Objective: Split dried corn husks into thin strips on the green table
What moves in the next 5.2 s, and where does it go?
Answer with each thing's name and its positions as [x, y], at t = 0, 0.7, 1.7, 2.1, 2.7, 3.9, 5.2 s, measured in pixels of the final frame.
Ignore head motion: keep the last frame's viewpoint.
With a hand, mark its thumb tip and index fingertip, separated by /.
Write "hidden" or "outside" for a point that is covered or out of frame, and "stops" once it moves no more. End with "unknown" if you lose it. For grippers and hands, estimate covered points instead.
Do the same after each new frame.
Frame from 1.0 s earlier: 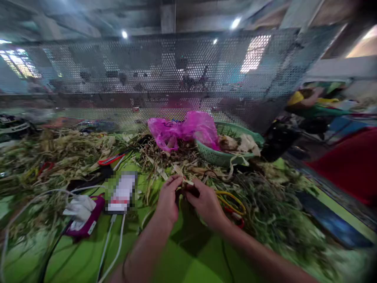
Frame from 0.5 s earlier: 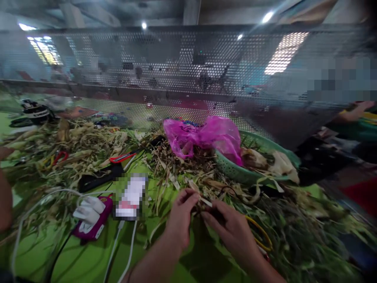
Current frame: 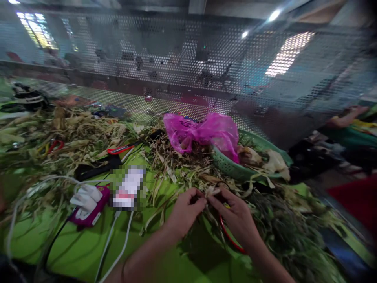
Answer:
small pale husk strip: [211, 193] [209, 193] [182, 173] [186, 175] hidden hidden hidden
long tan corn husk: hidden hidden [215, 184] [223, 191] [233, 177] [215, 181] [211, 168]
left hand: [209, 200]/[207, 202] [206, 199]/[206, 204] [185, 174]/[182, 183] [187, 178]/[188, 183] [201, 200]/[199, 202] [188, 184]/[192, 183] [218, 201]/[216, 184]
right hand: [211, 196]/[211, 200] [220, 191]/[221, 195] [215, 196]/[217, 197] [237, 185]/[238, 188] [259, 187]/[265, 182] [231, 184]/[224, 179] [218, 180]/[217, 173]

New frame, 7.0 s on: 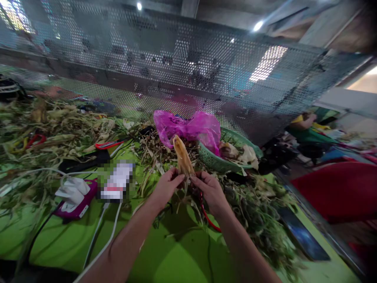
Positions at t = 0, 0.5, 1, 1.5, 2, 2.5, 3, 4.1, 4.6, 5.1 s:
long tan corn husk: [183, 157] [189, 166] [167, 155] [196, 166] [196, 167] [188, 168] [173, 162] [184, 166] [184, 177] [188, 182]
left hand: [187, 176]/[186, 175] [172, 168]/[170, 171] [172, 165]/[171, 173] [186, 180]/[189, 187] [186, 178]/[187, 181] [178, 172]/[177, 175] [170, 171]/[170, 170] [188, 178]/[184, 177] [183, 175]/[182, 163] [176, 171]/[176, 174]
right hand: [191, 177]/[192, 179] [225, 167]/[222, 166] [219, 170]/[215, 166] [191, 178]/[190, 178] [191, 180]/[189, 178] [194, 180]/[193, 181] [254, 171]/[257, 170] [185, 186]/[187, 184] [197, 181]/[193, 179] [203, 191]/[197, 188]

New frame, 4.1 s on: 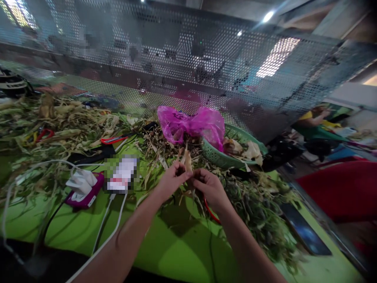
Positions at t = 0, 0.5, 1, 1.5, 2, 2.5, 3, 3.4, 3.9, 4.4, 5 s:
red and yellow scissors: [209, 208] [209, 208] [209, 208] [209, 202] [219, 197] [218, 198] [219, 202] [210, 197] [213, 195] [204, 197] [204, 197]
long tan corn husk: [187, 160] [187, 172] [191, 176] [195, 176] [196, 170] [197, 172] [192, 175] [190, 175] [189, 176] [189, 173] [191, 152]
left hand: [191, 172]/[187, 171] [187, 169]/[185, 157] [180, 166]/[180, 168] [178, 165]/[177, 170] [179, 165]/[179, 171] [187, 174]/[188, 178] [181, 168]/[182, 173] [185, 171]/[186, 175] [184, 170]/[186, 173] [185, 176]/[190, 166] [186, 167]/[186, 165]
right hand: [189, 180]/[190, 178] [200, 175]/[196, 174] [206, 185]/[200, 182] [219, 204]/[209, 189] [222, 200]/[212, 182] [220, 200]/[211, 188] [214, 209]/[208, 187] [203, 198]/[199, 186] [203, 191]/[202, 183] [203, 181]/[197, 176] [196, 167]/[198, 166]

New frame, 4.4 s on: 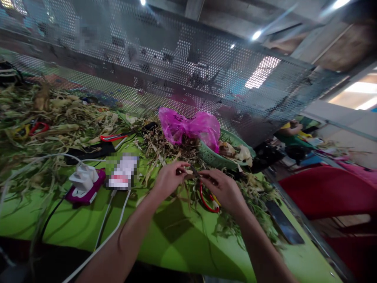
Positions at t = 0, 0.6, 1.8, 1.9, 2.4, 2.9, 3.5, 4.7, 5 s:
long tan corn husk: [190, 171] [193, 153] [187, 159] [188, 161] [185, 160] [188, 159] [189, 159] [192, 162] [187, 161]
left hand: [186, 174]/[190, 166] [188, 166]/[187, 164] [194, 172]/[191, 175] [195, 175]/[191, 176] [191, 174]/[188, 175] [194, 174]/[192, 176] [194, 172]/[190, 177] [194, 176]/[191, 180] [189, 172]/[188, 177]
right hand: [203, 179]/[198, 175] [197, 166]/[198, 165] [193, 176]/[194, 175] [193, 176]/[195, 175] [193, 177]/[192, 175] [194, 175]/[193, 176] [194, 175]/[193, 174] [194, 176]/[196, 174] [194, 176]/[193, 173]

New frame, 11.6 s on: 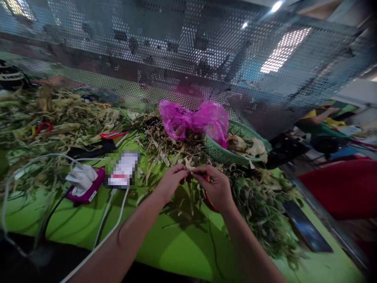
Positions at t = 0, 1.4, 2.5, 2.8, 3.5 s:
red and yellow scissors: [208, 195] hidden [222, 187] [216, 195] [207, 195]
left hand: [190, 172]/[190, 177] [195, 171]/[192, 171] [185, 164]/[183, 166] [184, 164]/[180, 164] [191, 168]/[184, 169]
right hand: [195, 174]/[193, 172] [195, 172]/[196, 173] [220, 188]/[216, 173] [213, 198]/[207, 179] [203, 196]/[197, 183]

